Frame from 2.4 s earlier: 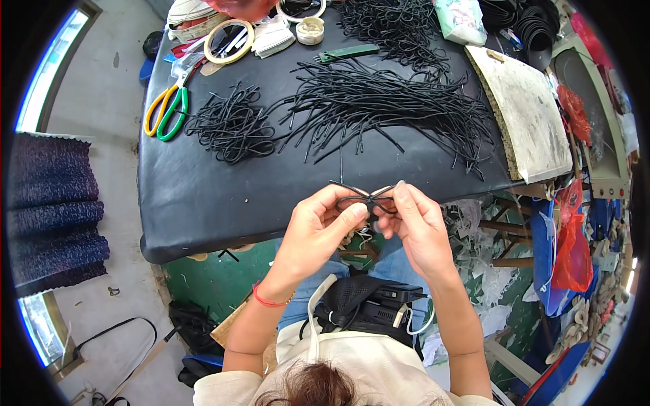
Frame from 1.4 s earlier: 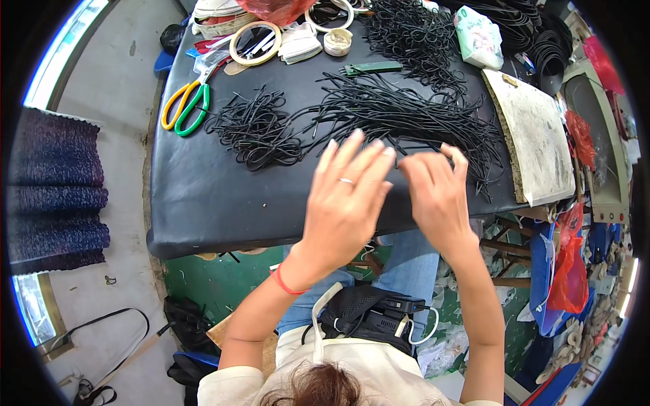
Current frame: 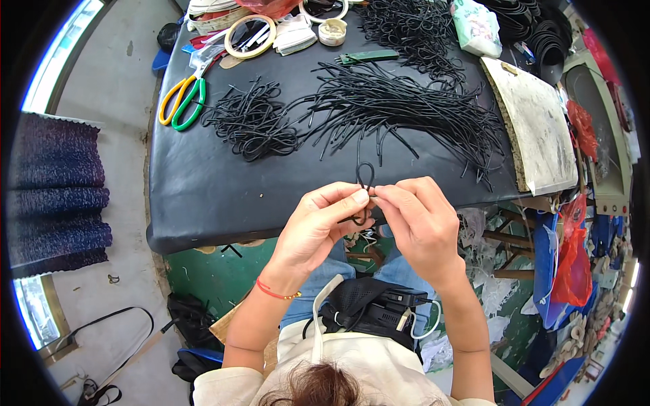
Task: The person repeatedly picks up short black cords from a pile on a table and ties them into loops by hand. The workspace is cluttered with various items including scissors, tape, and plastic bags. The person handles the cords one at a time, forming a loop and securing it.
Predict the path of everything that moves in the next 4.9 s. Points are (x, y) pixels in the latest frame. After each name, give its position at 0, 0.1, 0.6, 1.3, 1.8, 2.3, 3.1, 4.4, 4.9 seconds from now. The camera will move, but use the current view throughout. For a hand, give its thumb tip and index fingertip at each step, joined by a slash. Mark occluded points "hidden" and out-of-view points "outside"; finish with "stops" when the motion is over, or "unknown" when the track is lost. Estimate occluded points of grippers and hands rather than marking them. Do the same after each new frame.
short black cord: (365, 192) (371, 194) (380, 210) (372, 198) (377, 199) (387, 215) (387, 225) (392, 204) (383, 203)
left hand: (359, 192)/(368, 193) (363, 196)/(372, 196) (370, 215)/(378, 213) (366, 203)/(371, 189) (368, 206)/(363, 187) (378, 227)/(372, 188) (385, 235)/(383, 230) (391, 215)/(390, 218) (383, 209)/(382, 215)
right hand: (386, 201)/(388, 189) (386, 200)/(390, 188) (402, 207)/(395, 192) (380, 219)/(375, 213) (379, 205)/(385, 207) (392, 190)/(390, 192) (393, 208)/(392, 220) (403, 207)/(393, 202) (394, 216)/(382, 203)

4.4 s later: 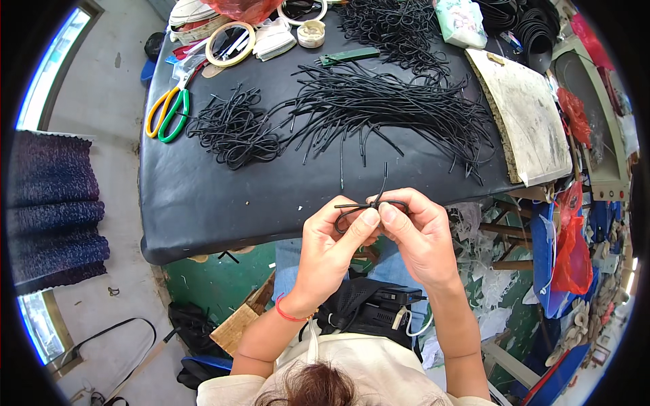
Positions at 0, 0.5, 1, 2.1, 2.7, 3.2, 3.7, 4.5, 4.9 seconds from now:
short black cord: (375, 205) (367, 204) (355, 187) (368, 196) (378, 224) (384, 227) (369, 215) (358, 209) (334, 193)
left hand: (374, 216)/(375, 219) (366, 210)/(367, 216) (358, 191)/(368, 180) (358, 199)/(362, 188) (379, 234)/(378, 233) (377, 242)/(379, 234) (361, 220)/(369, 209) (355, 215)/(358, 204) (327, 190)/(329, 185)
right hand: (386, 208)/(376, 202) (378, 216)/(366, 203) (402, 205)/(399, 192) (402, 206)/(387, 198) (384, 207)/(388, 225) (392, 197)/(394, 222) (382, 210)/(379, 213) (370, 199)/(370, 210) (390, 174)/(373, 187)

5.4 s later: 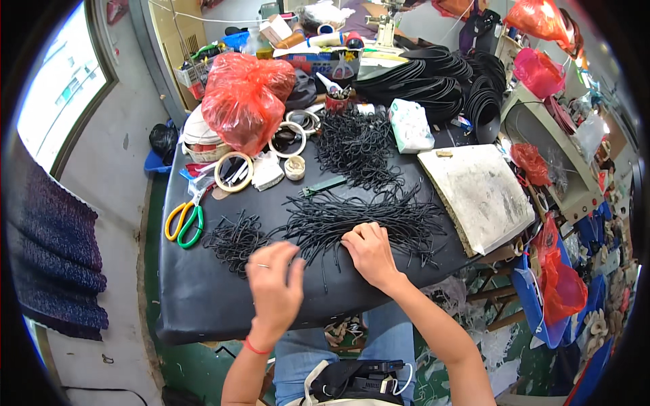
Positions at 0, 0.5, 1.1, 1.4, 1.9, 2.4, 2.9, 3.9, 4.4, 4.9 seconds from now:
short black cord: hidden (327, 268) (314, 287) (326, 302) (354, 285) (350, 296) (348, 297) (341, 301) (344, 302) (357, 303)
left hand: (297, 264)/(289, 247) (315, 280)/(317, 273) (298, 299)/(303, 297) (315, 305)/(320, 302) (352, 293)/(357, 289) (350, 302)/(355, 299) (344, 302)/(352, 300) (339, 309)/(343, 308) (342, 306)/(347, 307) (353, 309)/(358, 312)
right hand: (345, 244)/(347, 240) (338, 268)/(338, 259) (336, 285)/(329, 257) (344, 312)/(335, 298) (372, 292)/(367, 280) (363, 303)/(363, 299) (362, 305)/(363, 297) (356, 316)/(350, 301) (355, 308)/(356, 301) (361, 299)/(362, 300)

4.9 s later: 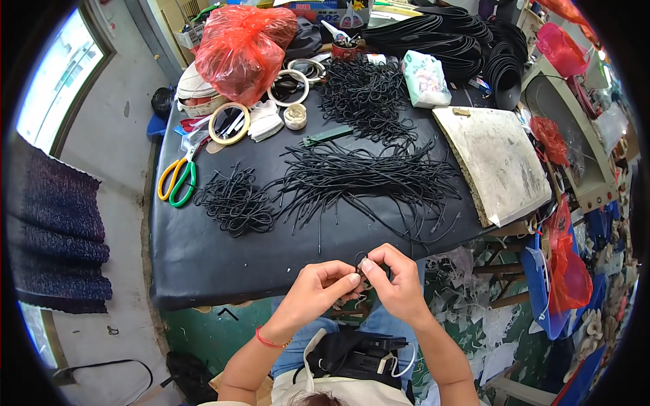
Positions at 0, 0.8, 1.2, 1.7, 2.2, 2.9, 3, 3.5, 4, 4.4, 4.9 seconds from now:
short black cord: (361, 268) (351, 267) (359, 268) (352, 262) (370, 272) (355, 258) (358, 262) (368, 257) (363, 252) (358, 250) (379, 285)
left hand: (355, 274)/(361, 278) (348, 273)/(354, 274) (355, 275)/(360, 276) (349, 270)/(353, 273) (356, 282)/(362, 265) (346, 266)/(349, 260) (348, 267)/(350, 260) (360, 264)/(358, 256) (359, 260)/(353, 258) (354, 262)/(343, 253) (370, 296)/(374, 264)
right hand: (366, 263)/(367, 264) (362, 273)/(361, 268) (365, 270)/(368, 267) (363, 269)/(361, 263) (380, 275)/(380, 273) (365, 283)/(351, 272) (363, 282)/(354, 275) (371, 265)/(373, 267) (366, 261)/(372, 268) (363, 257)/(368, 257) (376, 268)/(381, 269)

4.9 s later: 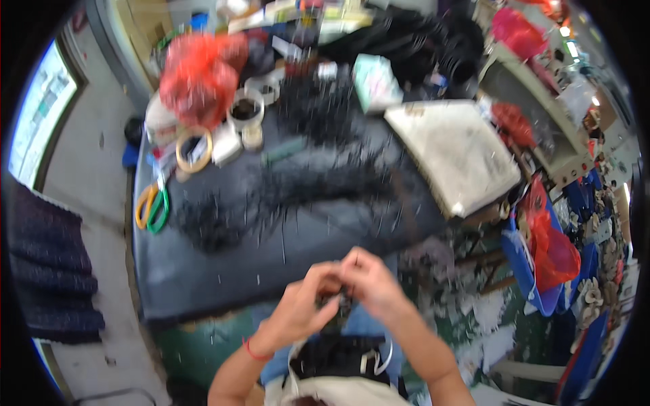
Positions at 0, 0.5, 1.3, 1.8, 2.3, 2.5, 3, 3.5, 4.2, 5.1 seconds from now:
short black cord: (342, 287) (341, 284) (333, 284) (340, 286) (333, 287) (334, 272) (328, 279) (333, 288) (326, 273) (330, 274)
left hand: (336, 300)/(333, 268) (342, 292)/(341, 294) (333, 294)/(337, 287) (339, 295)/(340, 287) (331, 296)/(330, 293) (330, 279)/(330, 266) (329, 281)/(334, 277) (330, 292)/(333, 289) (320, 279)/(321, 275) (331, 281)/(334, 272)
right hand: (338, 272)/(343, 272) (348, 266)/(351, 270) (336, 275)/(340, 281) (337, 272)/(349, 279) (339, 275)/(340, 285) (343, 266)/(339, 274) (332, 268)/(328, 264) (336, 264)/(332, 266) (333, 280)/(329, 275) (338, 265)/(339, 267)

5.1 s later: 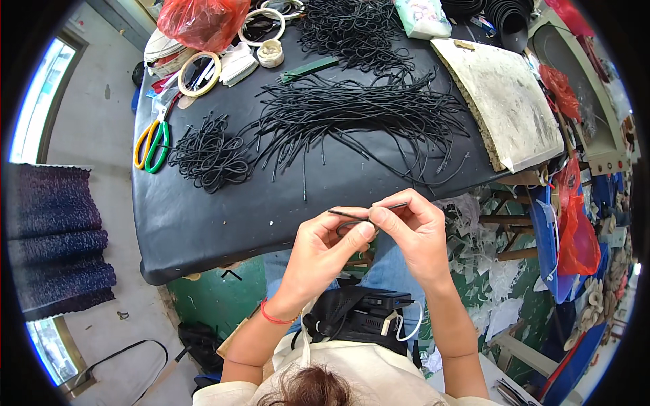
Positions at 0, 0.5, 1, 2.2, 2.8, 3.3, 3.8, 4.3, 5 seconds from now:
short black cord: hidden hidden hidden (349, 204) (326, 196) (330, 207) (344, 227) (337, 214) (343, 214)
left hand: (368, 228)/(371, 216) (353, 236)/(354, 232) (334, 221)/(356, 217) (329, 218)/(332, 205) (326, 204)/(337, 199) (322, 205)/(337, 206) (335, 221)/(340, 221) (329, 220)/(337, 207) (335, 223)/(331, 204)
right hand: (379, 209)/(379, 211) (390, 202)/(375, 223) (397, 190)/(363, 209) (372, 198)/(372, 188) (348, 212)/(334, 189) (367, 216)/(362, 202) (374, 222)/(368, 209) (351, 246)/(342, 229) (346, 221)/(354, 227)

